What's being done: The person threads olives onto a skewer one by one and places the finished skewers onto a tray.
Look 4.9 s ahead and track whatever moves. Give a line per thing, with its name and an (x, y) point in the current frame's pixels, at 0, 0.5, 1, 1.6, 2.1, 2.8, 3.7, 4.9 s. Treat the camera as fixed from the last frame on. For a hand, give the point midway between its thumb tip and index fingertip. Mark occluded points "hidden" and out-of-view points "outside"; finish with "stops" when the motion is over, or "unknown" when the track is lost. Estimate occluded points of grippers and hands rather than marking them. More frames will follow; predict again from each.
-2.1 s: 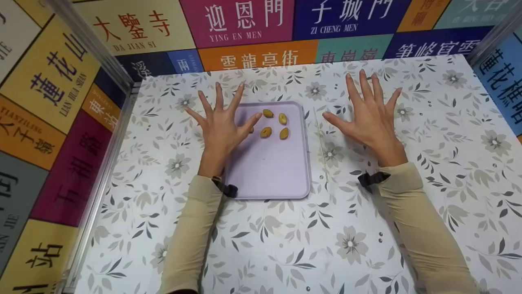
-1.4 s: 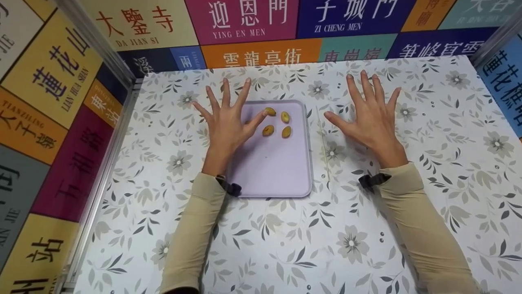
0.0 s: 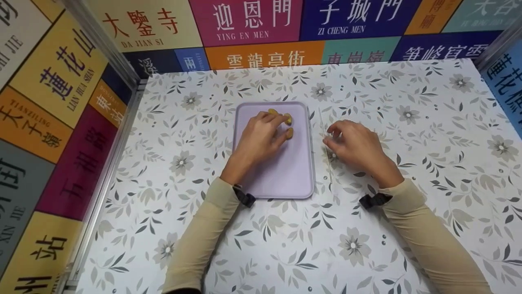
thin wooden skewer: (327, 150) (327, 151) (329, 152) (332, 137) (336, 128) (318, 114) (301, 125) (300, 123)
yellow-green olive: (290, 133) (290, 133) (291, 135) (290, 138) (291, 137) (280, 109) (271, 100) (273, 103)
left hand: (294, 122) (296, 124) (296, 132) (295, 134) (297, 132) (285, 107) (278, 99) (280, 102)
right hand: (332, 133) (329, 148) (334, 149) (353, 151) (351, 134) (337, 129) (331, 139) (328, 137)

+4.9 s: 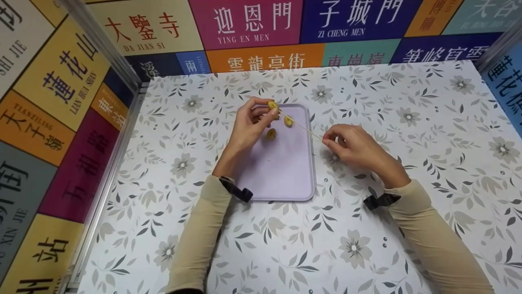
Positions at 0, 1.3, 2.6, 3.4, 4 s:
thin wooden skewer: (300, 126) (293, 122) (293, 120) stops
yellow-green olive: (273, 106) (250, 96) (262, 101) (274, 107) (284, 113)
left hand: (280, 104) (260, 90) (274, 98) (287, 107) (297, 113)

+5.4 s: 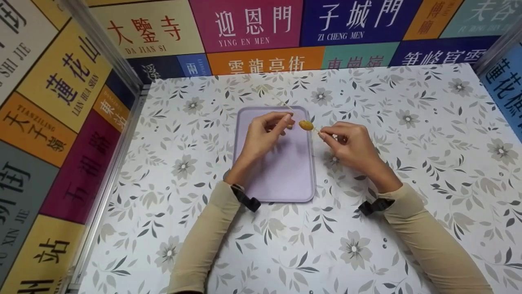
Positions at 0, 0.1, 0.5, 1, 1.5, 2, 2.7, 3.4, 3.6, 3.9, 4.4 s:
thin wooden skewer: (292, 115) (293, 113) (292, 115) (290, 117) (290, 117) (285, 119) (280, 123) (285, 119) stops
yellow-green olive: (306, 125) (307, 124) (306, 125) (305, 127) (305, 127) (303, 131) (300, 136) (305, 130) stops
yellow-green olive: (272, 136) (272, 136) (272, 136) (272, 136) (271, 122) (249, 102) (239, 97) (240, 97) (241, 97) (245, 98) (252, 100)
left hand: (296, 113) (289, 111) (278, 123) (278, 128) (277, 119) (253, 97) (241, 94) (245, 93) (246, 94) (250, 94) (256, 96)

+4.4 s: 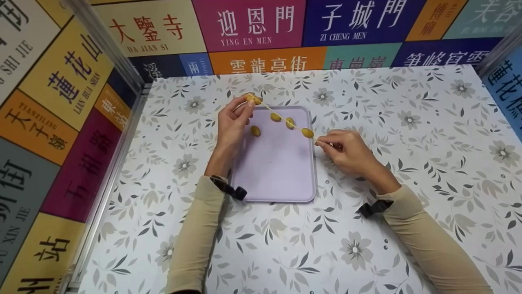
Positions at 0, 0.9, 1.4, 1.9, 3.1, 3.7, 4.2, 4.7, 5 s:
yellow-green olive: (254, 100) (264, 104) (268, 106) (272, 108) (285, 119) (289, 122) (292, 124) (292, 124) (295, 118)
left hand: (258, 95) (268, 100) (272, 103) (277, 105) (289, 116) (294, 120) (296, 122) (295, 121) (278, 111)

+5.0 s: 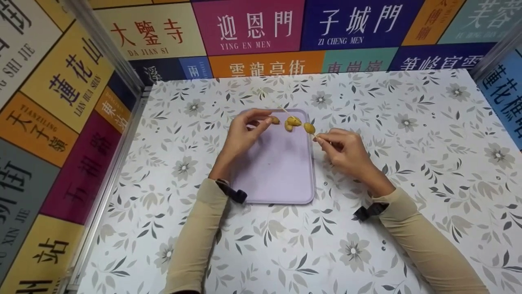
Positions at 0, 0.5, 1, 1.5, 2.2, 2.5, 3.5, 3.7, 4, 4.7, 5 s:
thin wooden skewer: (292, 115) (290, 117) (289, 118) (287, 119) (278, 124) stops
yellow-green olive: (309, 128) (308, 130) (307, 130) (306, 131) (302, 136) stops
yellow-green olive: (294, 121) (292, 123) (292, 124) (291, 125) (287, 132) stops
yellow-green olive: (256, 134) (256, 134) (256, 135) (254, 116) (239, 101) (238, 99) (239, 99) (240, 99) (243, 100) (249, 103) (255, 106)
left hand: (276, 114) (260, 125) (261, 128) (258, 110) (240, 97) (240, 95) (241, 95) (242, 95) (244, 95) (253, 98) (258, 102)
right hand: (320, 137) (319, 138) (319, 140) (318, 140) (315, 144) stops

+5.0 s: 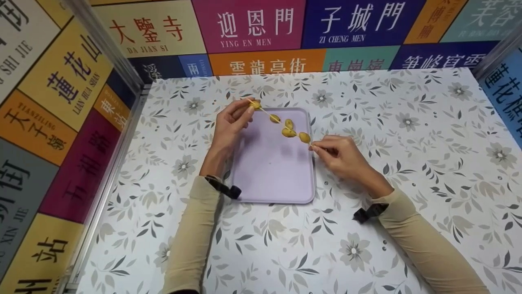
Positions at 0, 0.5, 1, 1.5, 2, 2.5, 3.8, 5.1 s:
thin wooden skewer: (280, 123) (280, 122) (280, 119) (281, 120) (283, 123) (284, 122) (301, 115) (303, 120)
yellow-green olive: (304, 137) (304, 137) (304, 134) (304, 135) (305, 137) (305, 137) (314, 127) (319, 131)
yellow-green olive: (289, 132) (288, 132) (289, 129) (288, 131) (288, 132) (289, 132) (299, 121) (304, 126)
yellow-green olive: (255, 105) (267, 113) (270, 110) (270, 111) (276, 113) (281, 117) (294, 107) (298, 112)
yellow-green olive: (290, 123) (290, 123) (290, 123) (290, 123) (290, 123) (290, 123) (288, 124) (277, 114)
left hand: (258, 101) (269, 107) (273, 106) (275, 107) (280, 111) (284, 113) (293, 119) (285, 110)
right hand: (315, 146) (315, 145) (316, 143) (316, 144) (316, 146) (315, 147) (324, 138) (330, 142)

